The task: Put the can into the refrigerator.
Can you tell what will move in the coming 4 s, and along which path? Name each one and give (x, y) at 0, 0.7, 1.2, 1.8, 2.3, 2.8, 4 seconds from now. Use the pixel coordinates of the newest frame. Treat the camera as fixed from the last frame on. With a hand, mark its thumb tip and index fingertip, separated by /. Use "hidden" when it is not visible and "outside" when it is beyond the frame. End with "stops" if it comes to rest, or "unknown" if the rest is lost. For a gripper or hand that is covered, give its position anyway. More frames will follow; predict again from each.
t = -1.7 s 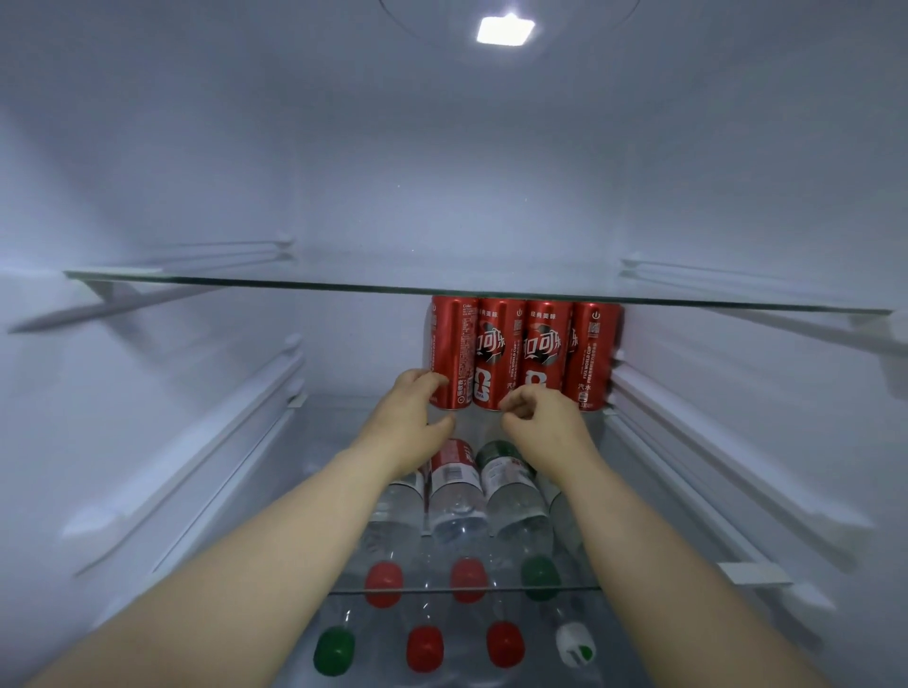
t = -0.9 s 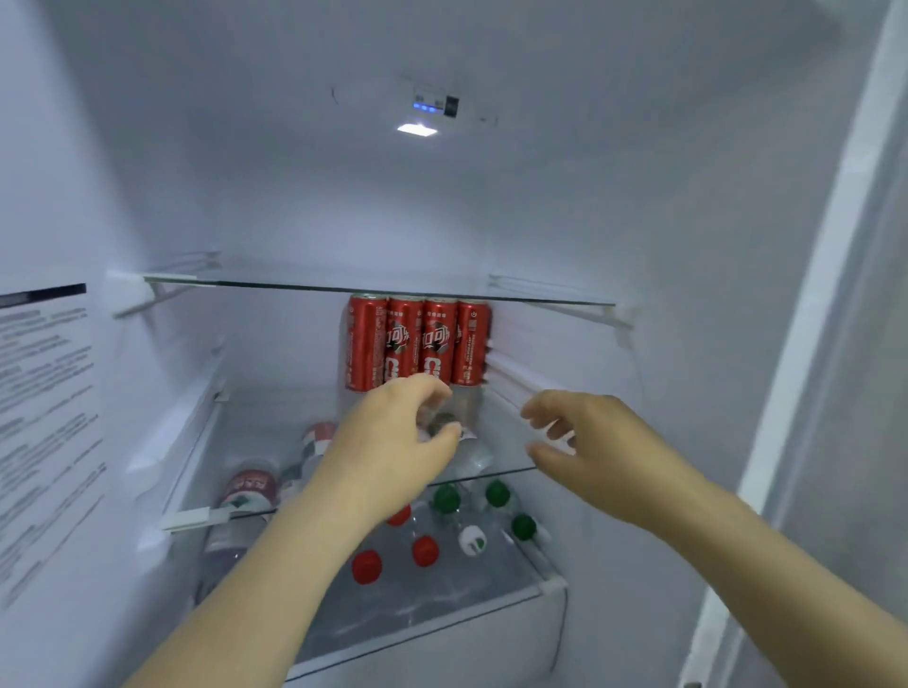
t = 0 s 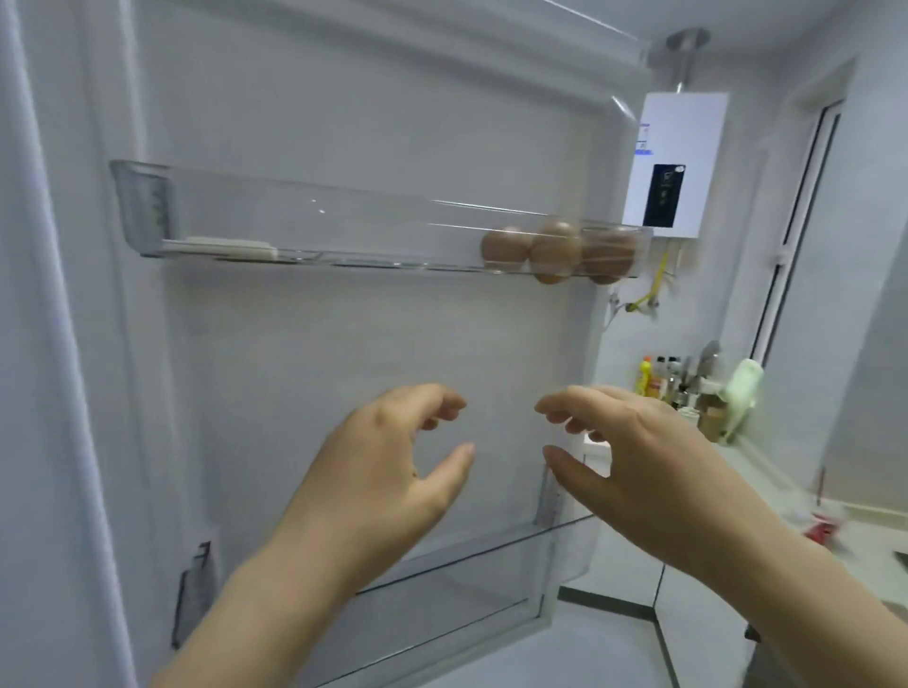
left hand: (481, 443)/(473, 402) outside outside unknown
right hand: (540, 446)/(531, 407) outside outside unknown

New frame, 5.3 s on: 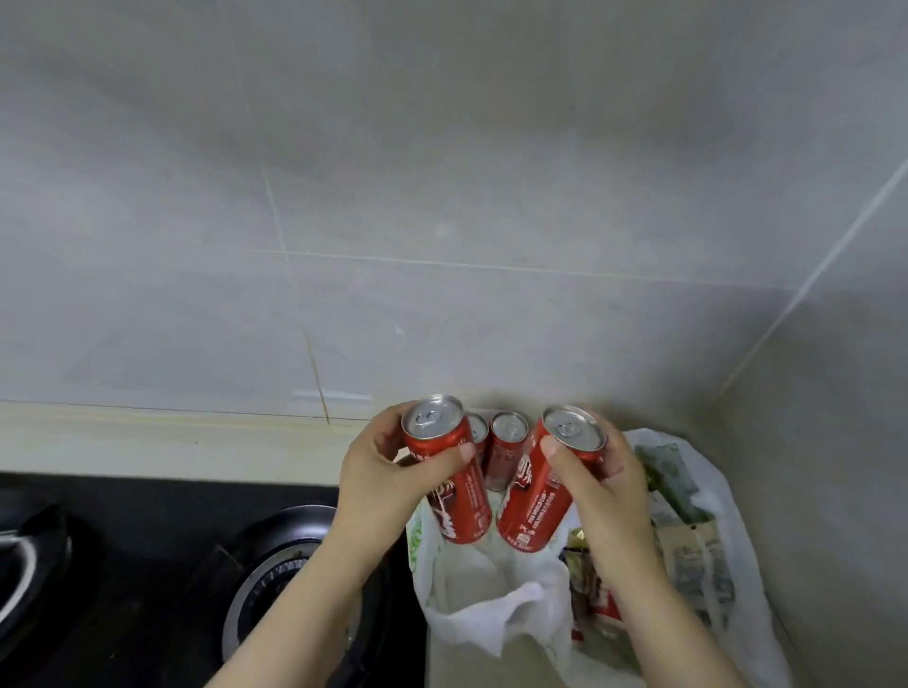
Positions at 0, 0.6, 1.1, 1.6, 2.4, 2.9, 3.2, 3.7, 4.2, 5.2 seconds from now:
red cola can: (448, 471) (169, 605) hidden hidden hidden hidden hidden hidden hidden hidden
red cola can: (549, 479) (528, 627) hidden hidden hidden hidden hidden hidden hidden hidden
left hand: (470, 459)/(445, 414) outside/(217, 306) unknown

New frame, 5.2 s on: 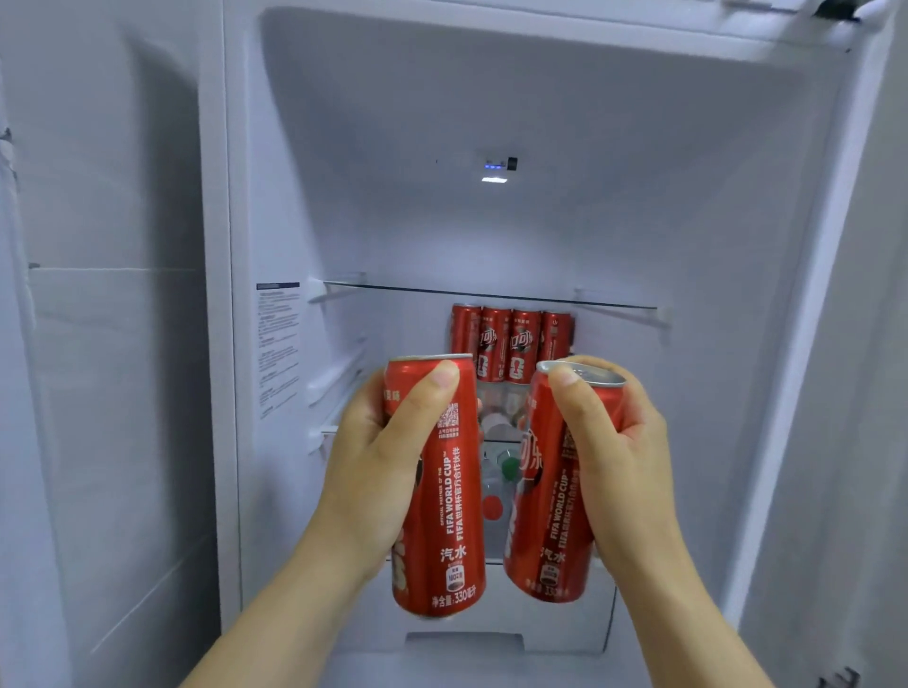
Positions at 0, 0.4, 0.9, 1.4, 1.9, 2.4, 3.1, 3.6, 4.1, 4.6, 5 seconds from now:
red cola can: (436, 485) (426, 400) (446, 373) (459, 373) (459, 374) (460, 374) (461, 377) (460, 375) (461, 376) (495, 360) (515, 355)
red cola can: (562, 481) (511, 413) (517, 389) (532, 389) (530, 380) (538, 366) (548, 351) (560, 349) stops
left hand: (460, 380)/(455, 372) (451, 329)/(448, 331) (468, 328)/(460, 315) (484, 337)/(471, 322) (482, 339)/(469, 323) (482, 339)/(469, 324) (481, 340)/(466, 325) (480, 344)/(466, 322) (480, 348)/(465, 324) (516, 334)/(486, 325) (535, 331)/(499, 326)
right hand: (562, 383)/(551, 361) (500, 339)/(512, 334) (510, 327)/(517, 322) (528, 329)/(535, 325) (520, 327)/(530, 317) (530, 382)/(560, 370) (524, 383)/(527, 366) (533, 390)/(545, 374) (544, 385)/(550, 372) stops

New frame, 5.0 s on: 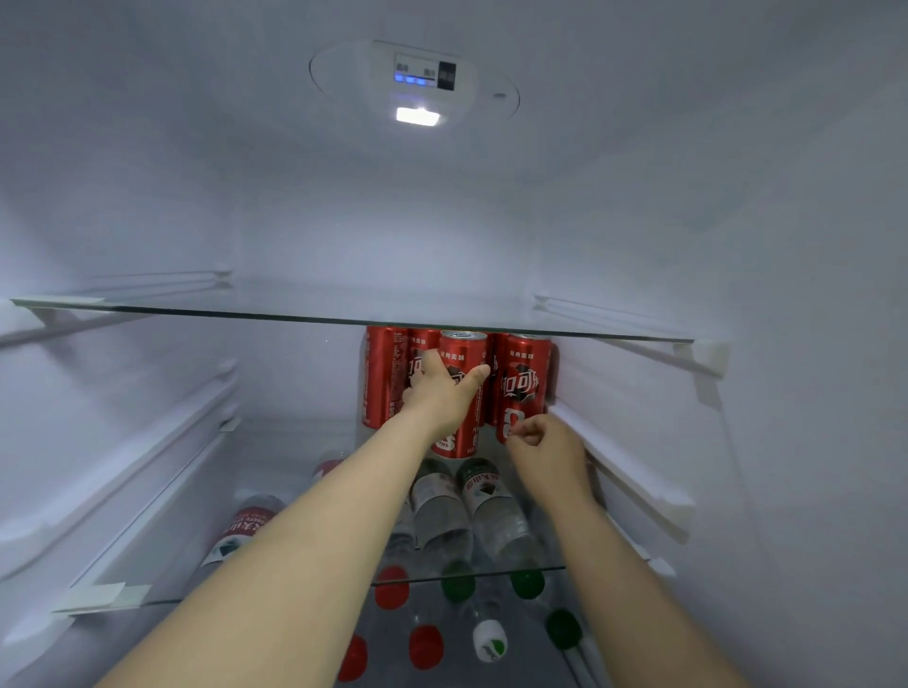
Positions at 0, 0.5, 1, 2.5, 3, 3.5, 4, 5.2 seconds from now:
red cola can: (458, 394) (473, 390) (478, 388) hidden hidden hidden hidden hidden
left hand: (488, 362)/(435, 350) (495, 379)/(452, 361) (490, 408)/(458, 381) unknown

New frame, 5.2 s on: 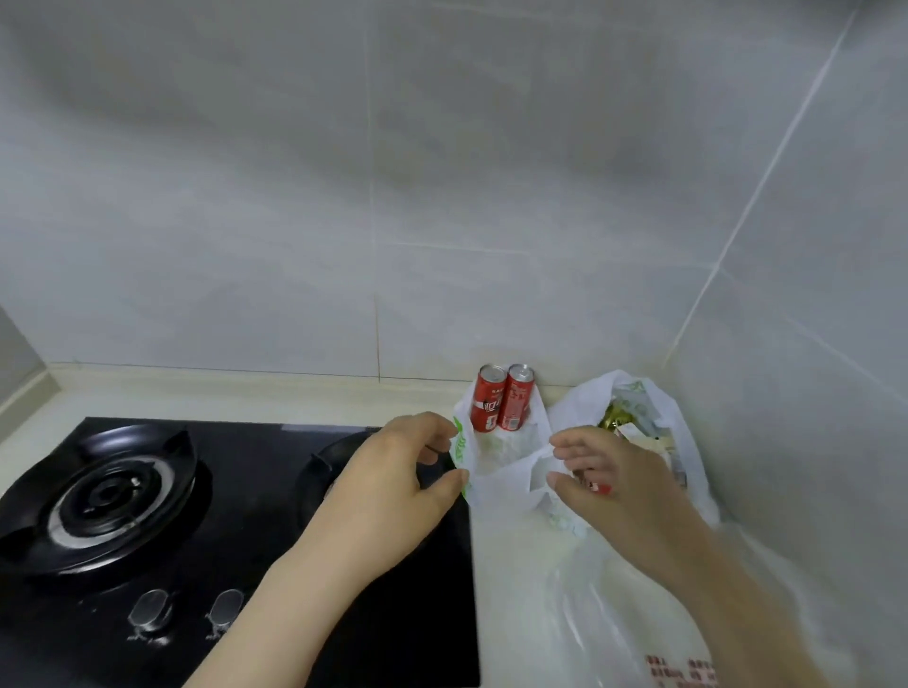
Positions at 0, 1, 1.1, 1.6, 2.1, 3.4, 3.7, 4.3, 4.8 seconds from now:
red cola can: (487, 397) (487, 397) (487, 397) (494, 392) (481, 395) (411, 244) (407, 281) outside hidden
red cola can: (516, 397) (516, 397) (516, 397) (517, 390) (525, 397) (549, 223) (565, 229) (378, 335) hidden
left hand: (462, 465)/(463, 428) (499, 386)/(496, 360) (501, 385)/(496, 357) (499, 391)/(498, 368) (498, 398)/(485, 377) (393, 129)/(443, 164) (399, 160)/(439, 202) unknown
right hand: (547, 478)/(544, 445) (536, 384)/(533, 360) (532, 383)/(530, 359) (520, 393)/(514, 362) (519, 400)/(518, 387) (596, 103)/(523, 150) (604, 97)/(521, 156) (272, 8)/(133, 153) unknown

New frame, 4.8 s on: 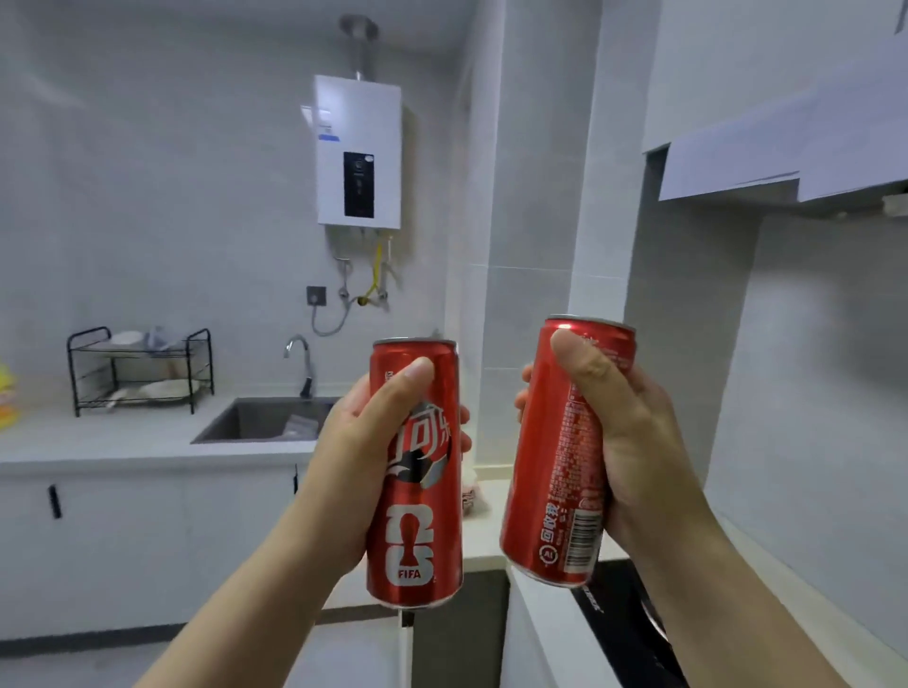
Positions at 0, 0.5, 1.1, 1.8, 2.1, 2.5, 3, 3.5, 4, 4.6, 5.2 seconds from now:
red cola can: (414, 472) (17, 486) hidden hidden hidden hidden hidden hidden hidden hidden hidden
red cola can: (567, 451) (212, 420) outside hidden hidden hidden hidden hidden hidden hidden hidden
left hand: (432, 380)/(447, 391) (13, 371)/(55, 379) unknown
right hand: (561, 356)/(535, 358) (159, 324)/(156, 345) outside unknown

